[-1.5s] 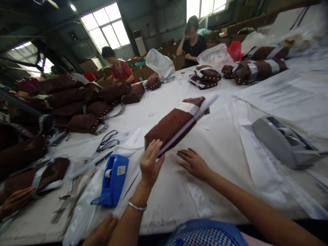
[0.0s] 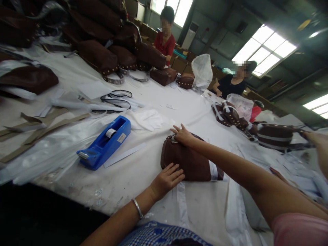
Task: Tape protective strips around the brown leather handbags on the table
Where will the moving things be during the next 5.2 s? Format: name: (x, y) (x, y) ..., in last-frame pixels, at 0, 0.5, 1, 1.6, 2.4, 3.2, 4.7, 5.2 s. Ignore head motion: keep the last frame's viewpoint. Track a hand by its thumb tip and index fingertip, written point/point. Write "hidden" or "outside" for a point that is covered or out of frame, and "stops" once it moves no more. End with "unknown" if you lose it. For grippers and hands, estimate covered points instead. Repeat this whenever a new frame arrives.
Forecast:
translucent white protective strip: (181, 198) (181, 198) (185, 200) (191, 202) (189, 161) (181, 161) hidden (182, 167)
left hand: (179, 179)/(185, 176) (179, 180)/(185, 177) (179, 184)/(185, 181) (178, 183)/(186, 181) (177, 185)/(187, 183) (175, 179)/(188, 175) unknown

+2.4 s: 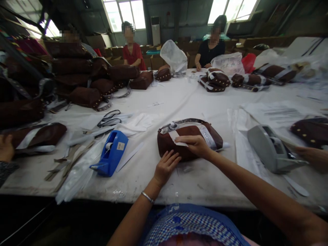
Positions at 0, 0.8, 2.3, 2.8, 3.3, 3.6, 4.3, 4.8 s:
translucent white protective strip: (177, 139) (176, 143) hidden (176, 147) stops
left hand: (175, 162)/(182, 157) (172, 158)/(180, 150) unknown
right hand: (182, 143)/(176, 141) (193, 171)/(193, 162) unknown

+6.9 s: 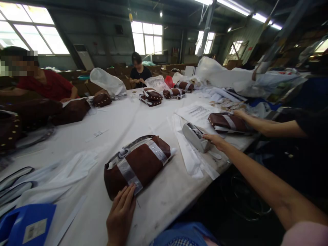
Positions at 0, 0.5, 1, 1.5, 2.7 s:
brown leather handbag with strips: (138, 166) (137, 167) (138, 166) (148, 160) (150, 158)
right hand: (201, 135)/(203, 137) (217, 143)/(216, 145) (219, 149)/(217, 148) (164, 194)/(157, 199) (122, 156)/(122, 153)

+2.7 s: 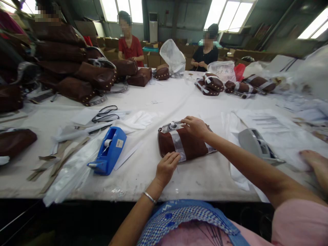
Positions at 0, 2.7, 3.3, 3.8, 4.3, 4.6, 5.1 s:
brown leather handbag with strips: (186, 141) (248, 105) stops
brown studded leather handbag: (96, 75) hidden hidden (158, 103) (191, 143) (197, 152) (193, 150)

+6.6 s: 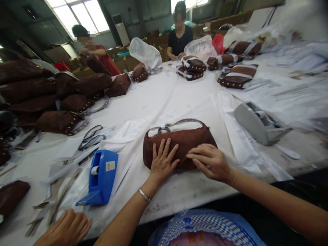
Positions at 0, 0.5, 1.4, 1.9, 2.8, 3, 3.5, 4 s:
brown studded leather handbag: (179, 147) (177, 145) (176, 147) (176, 147) (172, 144) (171, 144) (176, 142) (175, 142)
left hand: (178, 160)/(178, 145) (172, 155)/(167, 139) (166, 158)/(156, 145) (164, 160)/(149, 146) (163, 158)/(149, 145) (166, 150)/(154, 136) (170, 141)/(162, 127) (172, 142)/(171, 130)
right hand: (193, 161)/(184, 155) (177, 151)/(173, 136) (171, 151)/(168, 133) (166, 152)/(161, 140) (177, 145)/(176, 130) unknown

